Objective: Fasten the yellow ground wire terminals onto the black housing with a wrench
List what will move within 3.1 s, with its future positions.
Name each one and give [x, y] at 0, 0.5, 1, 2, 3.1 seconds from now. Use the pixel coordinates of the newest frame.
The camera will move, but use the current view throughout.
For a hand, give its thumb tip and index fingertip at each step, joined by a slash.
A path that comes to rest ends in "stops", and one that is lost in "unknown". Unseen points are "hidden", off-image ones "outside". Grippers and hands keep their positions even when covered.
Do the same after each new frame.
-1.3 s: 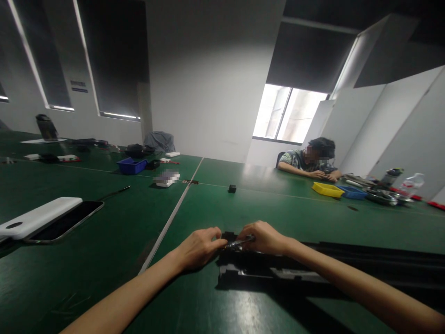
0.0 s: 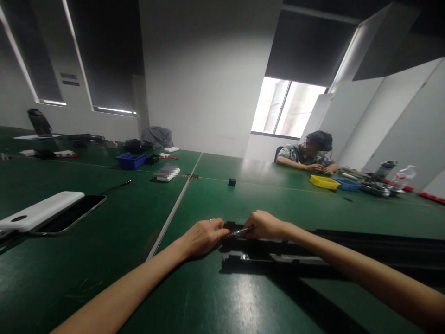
right hand: [248, 236]/[244, 236] [246, 237]/[246, 236] [246, 236]/[246, 236] [240, 232]/[251, 236] [245, 229]/[255, 240]

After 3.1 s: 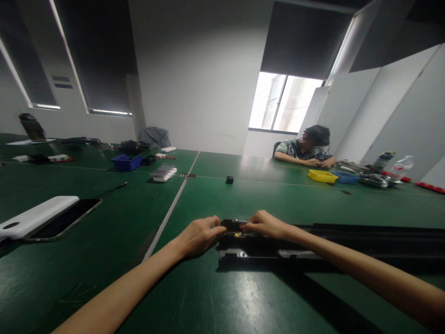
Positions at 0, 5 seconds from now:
small silver wrench: [243, 225] [258, 216]
left hand: [217, 233]/[226, 230] [217, 234]/[222, 218]
right hand: [241, 226]/[252, 237] [265, 223]/[259, 230]

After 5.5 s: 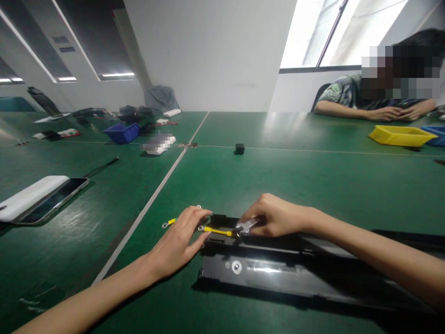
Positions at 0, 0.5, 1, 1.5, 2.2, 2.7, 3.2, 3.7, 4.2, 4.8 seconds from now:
small silver wrench: [250, 225] [247, 225] [247, 225] [246, 228] [245, 227] [247, 227] [249, 231] [246, 244] [246, 234] [243, 232]
left hand: [205, 232]/[213, 216] [205, 232]/[208, 230] stops
right hand: [251, 233]/[240, 232] [248, 233]/[243, 234] [248, 231]/[243, 231] [246, 233]/[238, 231] [245, 237]/[238, 230] [248, 233]/[244, 232] [251, 235]/[245, 236] [255, 239]/[244, 242] [252, 236]/[240, 234] [246, 234]/[241, 233]

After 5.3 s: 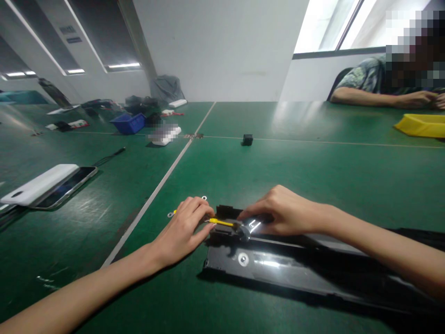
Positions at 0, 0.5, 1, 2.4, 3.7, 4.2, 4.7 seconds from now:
small silver wrench: [254, 225] [255, 224] [256, 223] [273, 220] [270, 220] stops
right hand: [256, 229]/[240, 223] [258, 225]/[251, 225] [261, 224]/[250, 225] [271, 223]/[262, 217] [269, 225]/[262, 219] [271, 220]/[266, 216] [269, 220]/[266, 216]

